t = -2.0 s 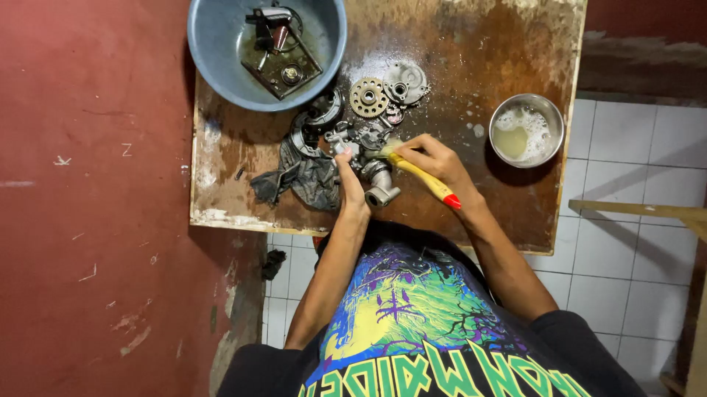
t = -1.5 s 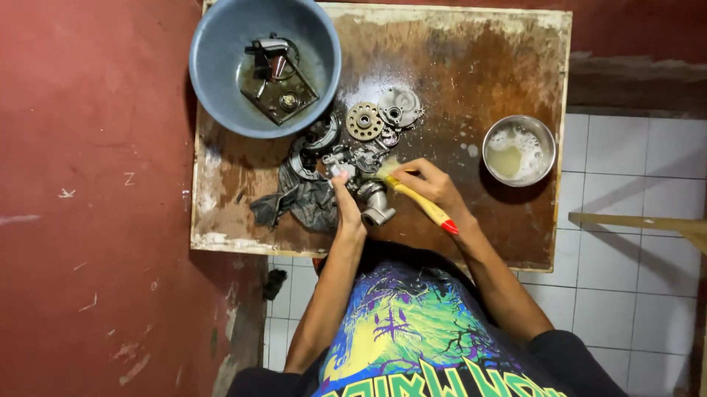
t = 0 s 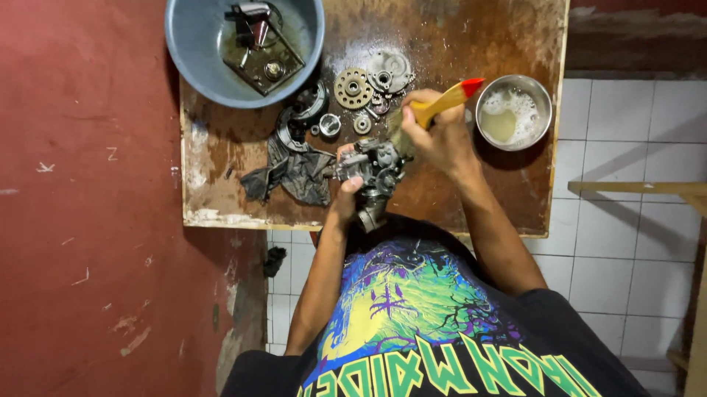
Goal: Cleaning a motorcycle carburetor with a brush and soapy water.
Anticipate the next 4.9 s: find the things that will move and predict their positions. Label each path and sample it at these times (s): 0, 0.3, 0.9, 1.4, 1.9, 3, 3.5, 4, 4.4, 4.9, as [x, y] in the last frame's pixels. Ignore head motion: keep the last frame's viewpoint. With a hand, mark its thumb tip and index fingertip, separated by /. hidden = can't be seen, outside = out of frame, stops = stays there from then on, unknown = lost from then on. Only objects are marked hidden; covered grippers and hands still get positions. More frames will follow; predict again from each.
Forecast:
grey metal carburetor: [373, 172] [360, 167] [353, 173] [353, 166] [365, 173] [368, 157] [358, 156] [349, 164] [345, 167] [355, 166]
yellow paintbrush with red tip: [435, 109] [450, 138] [427, 159] [445, 149] [409, 156] [518, 129] [524, 134] [547, 140] [544, 143] [551, 144]
left hand: [358, 179]/[360, 146] [332, 170]/[352, 163] [318, 177]/[346, 154] [314, 171]/[366, 152] [333, 166]/[364, 168] [374, 174]/[386, 172] [371, 187]/[379, 168] [369, 191]/[372, 173] [364, 192]/[367, 175] [375, 190]/[371, 174]
right hand: [406, 111]/[406, 104] [413, 135]/[414, 130] [395, 147]/[394, 144] [411, 144]/[409, 136] [397, 183]/[392, 127] [510, 125]/[514, 122] [508, 134]/[514, 130] [536, 133]/[536, 132] [539, 134]/[537, 133] [551, 129]/[545, 128]

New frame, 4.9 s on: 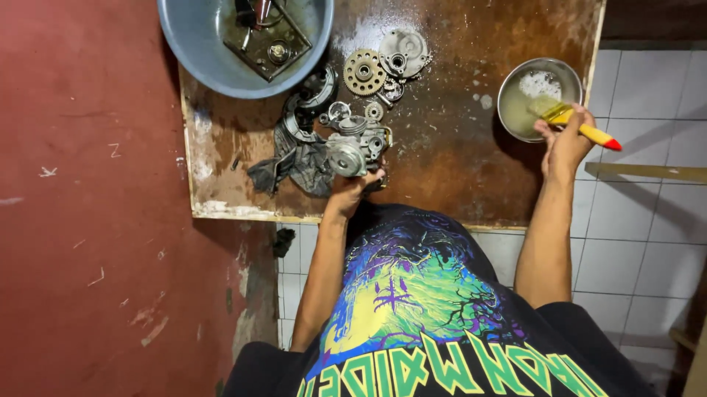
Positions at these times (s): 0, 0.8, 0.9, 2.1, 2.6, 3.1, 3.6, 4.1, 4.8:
grey metal carburetor: [359, 150] [372, 147] [371, 145] [362, 157] [369, 166] [365, 165] [368, 167] [376, 172] [379, 177]
yellow paintbrush with red tip: [574, 124] [476, 111] [458, 126] [450, 175] [478, 188] [481, 197] [442, 178] [435, 188] [478, 161]
left hand: [380, 175]/[376, 159] [387, 177]/[382, 165] [387, 175]/[382, 163] [338, 171]/[362, 167] [356, 178]/[354, 161] [354, 169]/[343, 144] [366, 165]/[341, 137] [379, 168]/[370, 147] [359, 174]/[357, 150]
right hand: [576, 107]/[570, 105] [441, 97]/[441, 89] [430, 115]/[430, 108] [421, 161]/[413, 159] [445, 174]/[436, 169] [444, 180]/[434, 175] [412, 162]/[407, 156] [402, 175]/[397, 170] [434, 173]/[425, 154]

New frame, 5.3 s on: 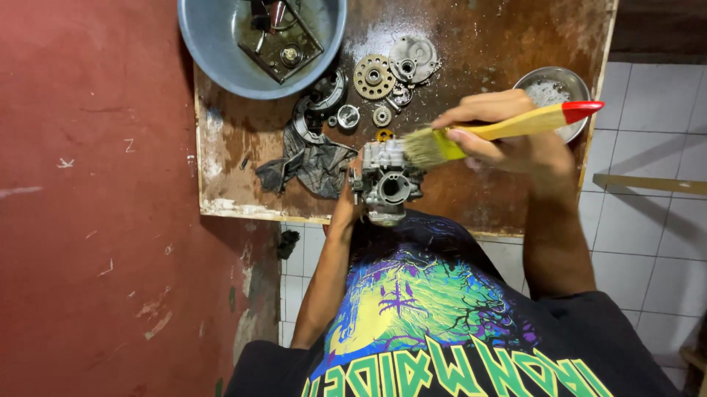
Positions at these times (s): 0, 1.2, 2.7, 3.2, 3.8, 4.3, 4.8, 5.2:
grey metal carburetor: [388, 182] [380, 198] [378, 169] [383, 154] [409, 136] [406, 129] stops
yellow paintbrush with red tip: [497, 130] [515, 122] [505, 81] [452, 130] [451, 140] [430, 129] [481, 130] [448, 136]
left hand: [363, 184]/[358, 161] [362, 167]/[379, 155] [369, 192]/[405, 192] [390, 194]/[402, 177] [413, 173]/[389, 151] [402, 157]/[394, 143] [388, 148]/[381, 124] [400, 156]/[382, 119]
right hand: [448, 135]/[438, 127] [462, 160]/[443, 134] [466, 78]/[447, 94] [436, 128]/[412, 118] [424, 139]/[424, 133] [407, 128]/[439, 126] [486, 117]/[472, 113] [434, 134]/[436, 119]

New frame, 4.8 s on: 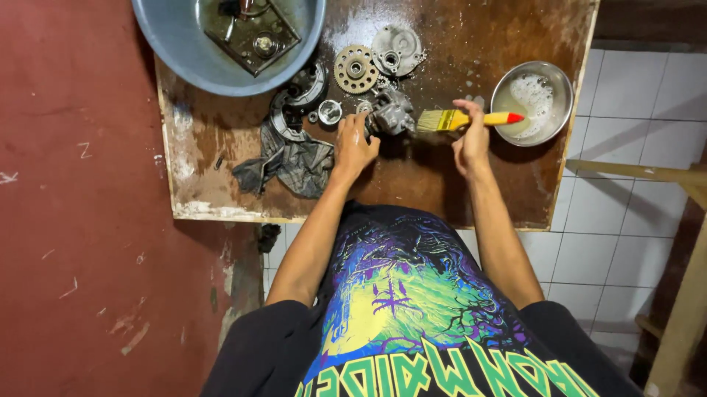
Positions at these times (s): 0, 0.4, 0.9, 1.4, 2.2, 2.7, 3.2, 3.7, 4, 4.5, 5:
grey metal carburetor: [391, 115] [388, 114] [396, 130] [394, 129] [394, 125] stops
yellow paintbrush with red tip: [470, 119] [437, 127] [450, 108] [450, 111] [435, 122] [411, 143] [452, 112] [452, 126] [449, 122] [451, 114] [434, 136]
left hand: [373, 137]/[365, 111] [386, 146]/[366, 106] [375, 148]/[376, 118] [374, 148]/[372, 120] [374, 145]/[373, 115] stops
right hand: [475, 106]/[460, 101] [423, 124]/[425, 108] [434, 110]/[435, 96] [430, 115]/[429, 113] [418, 119]/[419, 124] [408, 141]/[392, 129] [431, 115]/[432, 110] [435, 123]/[435, 114] [434, 117]/[434, 109] [426, 115]/[426, 108] [416, 133]/[418, 123]

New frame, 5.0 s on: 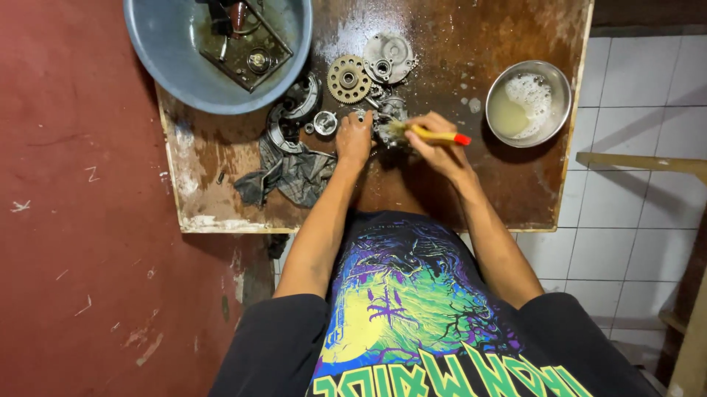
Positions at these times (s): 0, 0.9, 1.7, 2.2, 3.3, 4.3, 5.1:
grey metal carburetor: [388, 121] [392, 122] [395, 124] [393, 119] [398, 122] [400, 123] [399, 132]
yellow paintbrush with red tip: [429, 135] [448, 146] [444, 150] [445, 152] [472, 96] [561, 101] [556, 116]
left hand: [372, 143]/[368, 115] [372, 141]/[367, 114] [377, 144]/[367, 117] [367, 131]/[367, 105] [412, 148]/[395, 113] [408, 151]/[401, 116] [388, 158]/[406, 129]
right hand: [410, 132]/[412, 122] [433, 146]/[431, 134] [431, 146]/[429, 130] [428, 150]/[425, 136] [456, 105]/[455, 95] [549, 91]/[551, 86] [546, 107]/[542, 103]

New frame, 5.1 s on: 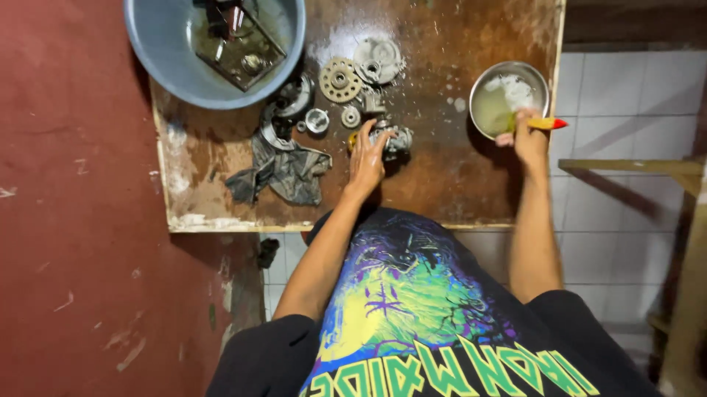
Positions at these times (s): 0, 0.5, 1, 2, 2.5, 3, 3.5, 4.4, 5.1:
yellow paintbrush with red tip: [532, 122] [537, 122] [512, 129] [446, 127] [430, 165] [431, 147] [421, 97] [423, 111] [421, 112]
left hand: [375, 162]/[391, 134] [386, 162]/[394, 133] [401, 163]/[391, 137] [396, 158]/[391, 137] [396, 157]/[389, 136] [395, 158]/[386, 133] [394, 158]/[376, 126] stops
right hand: [523, 114]/[519, 111] [532, 114]/[530, 111] [494, 121]/[502, 113] [427, 126]/[426, 118] [416, 164]/[415, 157] [419, 139]/[419, 133] [401, 101]/[400, 92] [408, 120]/[404, 112] [408, 121]/[404, 113]

